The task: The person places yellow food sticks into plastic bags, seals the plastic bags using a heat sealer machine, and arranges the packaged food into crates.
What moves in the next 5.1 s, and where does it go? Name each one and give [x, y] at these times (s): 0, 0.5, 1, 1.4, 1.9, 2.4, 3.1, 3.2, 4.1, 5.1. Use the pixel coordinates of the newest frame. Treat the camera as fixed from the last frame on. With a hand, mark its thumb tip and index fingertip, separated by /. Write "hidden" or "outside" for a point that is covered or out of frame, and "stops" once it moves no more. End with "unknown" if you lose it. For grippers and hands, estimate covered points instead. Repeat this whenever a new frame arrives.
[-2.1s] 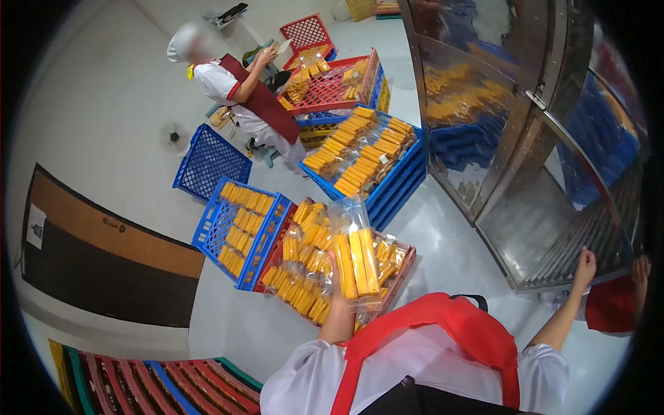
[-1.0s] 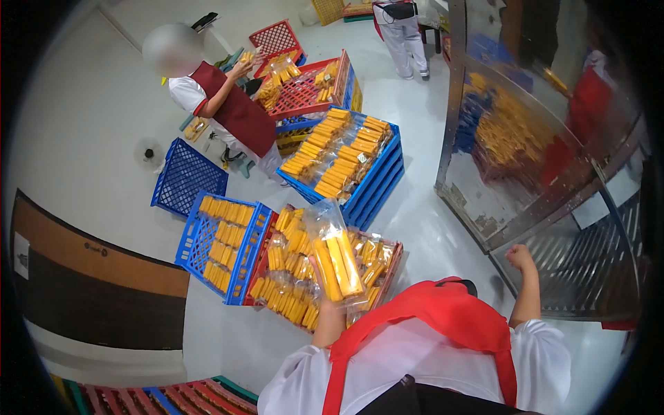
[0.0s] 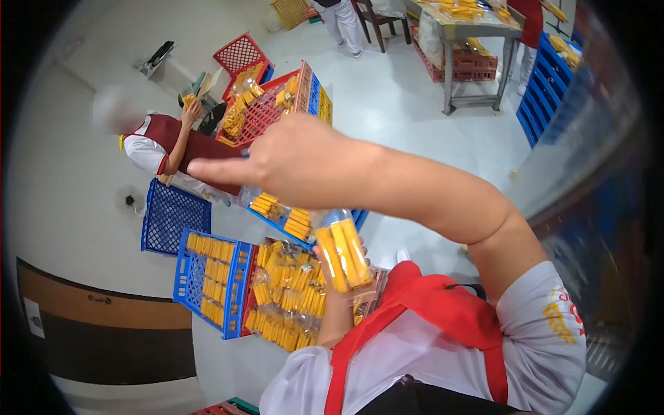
clear plastic bag of yellow food sticks: [341, 252] [282, 176] [317, 115] [347, 66] [313, 36] [313, 15] [285, 28] [286, 22] [239, 36] [206, 60]
left hand: [310, 250]/[347, 232] [259, 183]/[284, 164] [297, 118]/[320, 108] [327, 64]/[343, 62] [300, 37]/[312, 32] [302, 17]/[309, 14] [277, 29]/[282, 29] [279, 22]/[283, 24] [236, 35]/[232, 40] [203, 63]/[202, 64]
right hand: [275, 156]/[214, 156] outside [406, 17]/[400, 7] [417, 33]/[419, 34] [382, 14]/[383, 15] outside/[374, 0] [307, 14]/[306, 17] [299, 13]/[298, 17] [242, 30]/[238, 35] [203, 59]/[197, 63]

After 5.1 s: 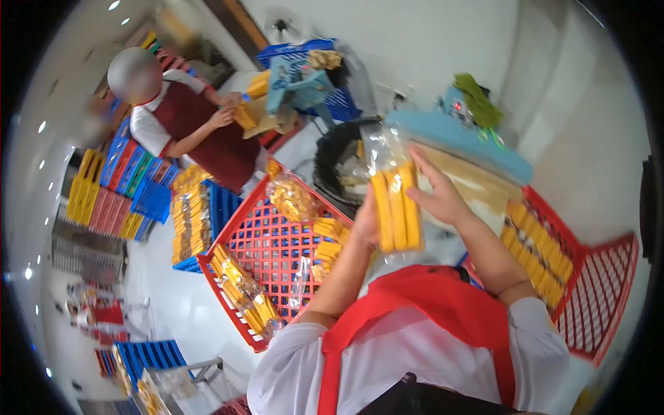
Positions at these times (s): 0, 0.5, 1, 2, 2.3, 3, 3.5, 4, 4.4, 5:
clear plastic bag of yellow food sticks: [395, 204] [365, 165] [367, 147] [329, 110] [321, 124] [338, 121] [354, 123] [358, 130] [380, 142] [355, 121]
left hand: [367, 183]/[401, 178] [339, 159]/[366, 146] [344, 138]/[332, 135] [342, 124]/[303, 104] [321, 134]/[301, 114] [364, 141]/[296, 116] [364, 146]/[310, 105] [370, 157]/[328, 104] [378, 168]/[347, 108] [342, 126]/[332, 111]
right hand: [406, 191]/[410, 153] [370, 133]/[365, 128] [381, 125]/[362, 133] [360, 133]/[354, 116] [374, 128]/[363, 115] [378, 147]/[361, 123] [383, 152]/[366, 116] [381, 168]/[370, 120] [381, 162]/[373, 110] [374, 141]/[373, 101]

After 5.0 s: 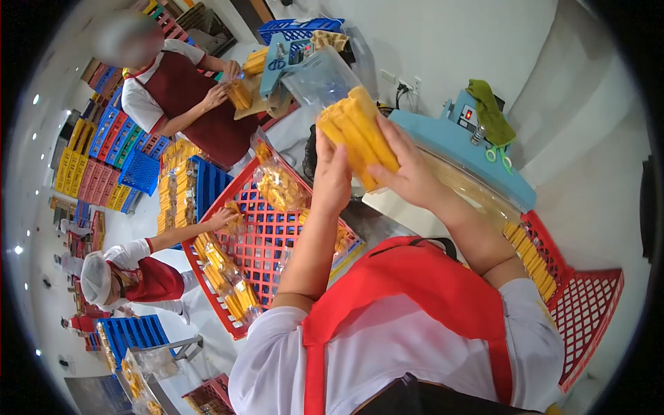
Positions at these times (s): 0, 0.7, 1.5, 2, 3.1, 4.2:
clear plastic bag of yellow food sticks: [355, 135] [358, 150] [409, 175] [410, 184] [416, 214] [406, 198]
left hand: [338, 140]/[329, 116] [350, 149]/[352, 131] [398, 158]/[375, 123] [400, 172]/[395, 161] [412, 188]/[411, 186] [302, 136]/[270, 111]
right hand: [375, 164]/[380, 114] [362, 133]/[366, 103] [421, 165]/[417, 143] [423, 173]/[423, 165] [435, 193]/[435, 193] [431, 174]/[437, 174]

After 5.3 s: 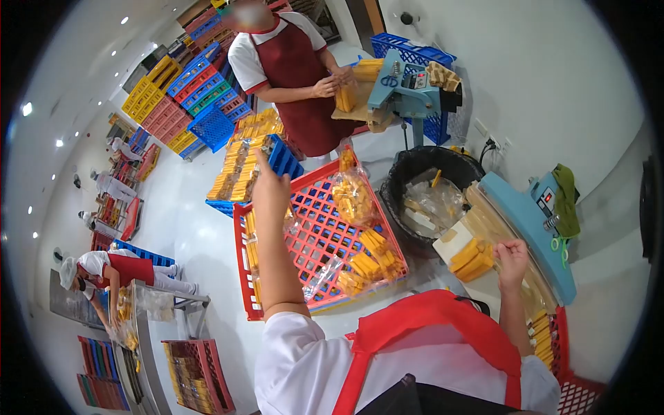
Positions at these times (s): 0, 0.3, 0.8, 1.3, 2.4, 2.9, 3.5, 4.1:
clear plastic bag of yellow food sticks: [473, 258] [474, 257] [475, 259] [475, 259] [474, 260] [474, 259] [480, 266] [485, 272]
left hand: [284, 177]/[256, 150] [445, 238]/[446, 221] [460, 202]/[468, 179] [280, 129]/[288, 97] [276, 142]/[277, 116] [280, 143]/[270, 121] [605, 212]/[590, 154] [554, 216]/[538, 171]
right hand: [502, 245]/[507, 244] [499, 245]/[506, 238] [500, 246]/[509, 232] [503, 246]/[512, 232] [501, 247]/[511, 234] [502, 248]/[511, 235] [504, 253]/[514, 240] [502, 256]/[510, 241]

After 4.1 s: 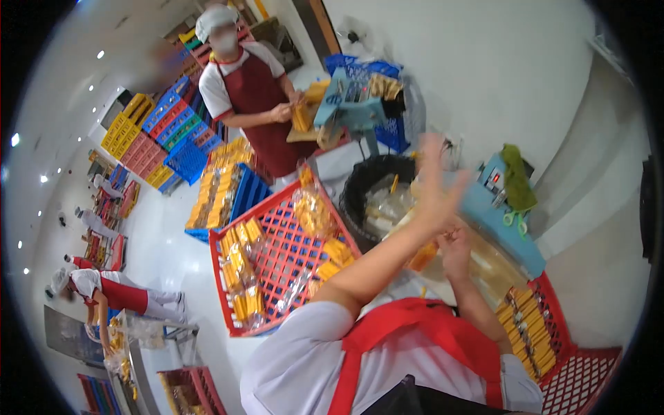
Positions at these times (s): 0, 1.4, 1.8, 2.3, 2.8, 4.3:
clear plastic bag of yellow food sticks: [425, 254] [436, 255] [434, 254] [435, 252] [426, 259] [408, 255]
left hand: [465, 181]/[438, 143] [440, 225]/[440, 227] [437, 228]/[439, 230] [434, 227]/[441, 224] [431, 237]/[439, 234] [407, 230]/[413, 224]
right hand: [439, 236]/[446, 220] [456, 237]/[466, 223] [453, 235]/[461, 221] [454, 234]/[462, 221] [444, 233]/[449, 219] [420, 230]/[419, 234]

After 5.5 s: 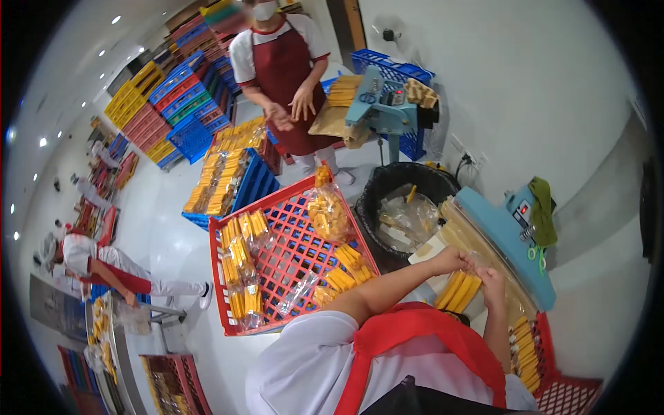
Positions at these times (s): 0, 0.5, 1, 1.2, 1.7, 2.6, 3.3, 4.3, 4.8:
clear plastic bag of yellow food sticks: [460, 288] [463, 293] [465, 296] [463, 296] [460, 292] [457, 286] [460, 284] [474, 278] [473, 282]
left hand: [466, 266]/[470, 266] [446, 197]/[444, 182] [503, 173]/[497, 129] [458, 156]/[436, 119] [457, 198]/[448, 160] [361, 128]/[327, 105] [458, 230]/[461, 211] [473, 300]/[487, 276] [479, 264]/[481, 268]
right hand: [479, 270]/[476, 270] [483, 275]/[480, 276] [484, 277]/[480, 280] [483, 277]/[479, 279] [480, 273]/[476, 277] [476, 266]/[472, 267] [478, 263]/[475, 264] [491, 278]/[483, 282] [486, 276]/[486, 264]

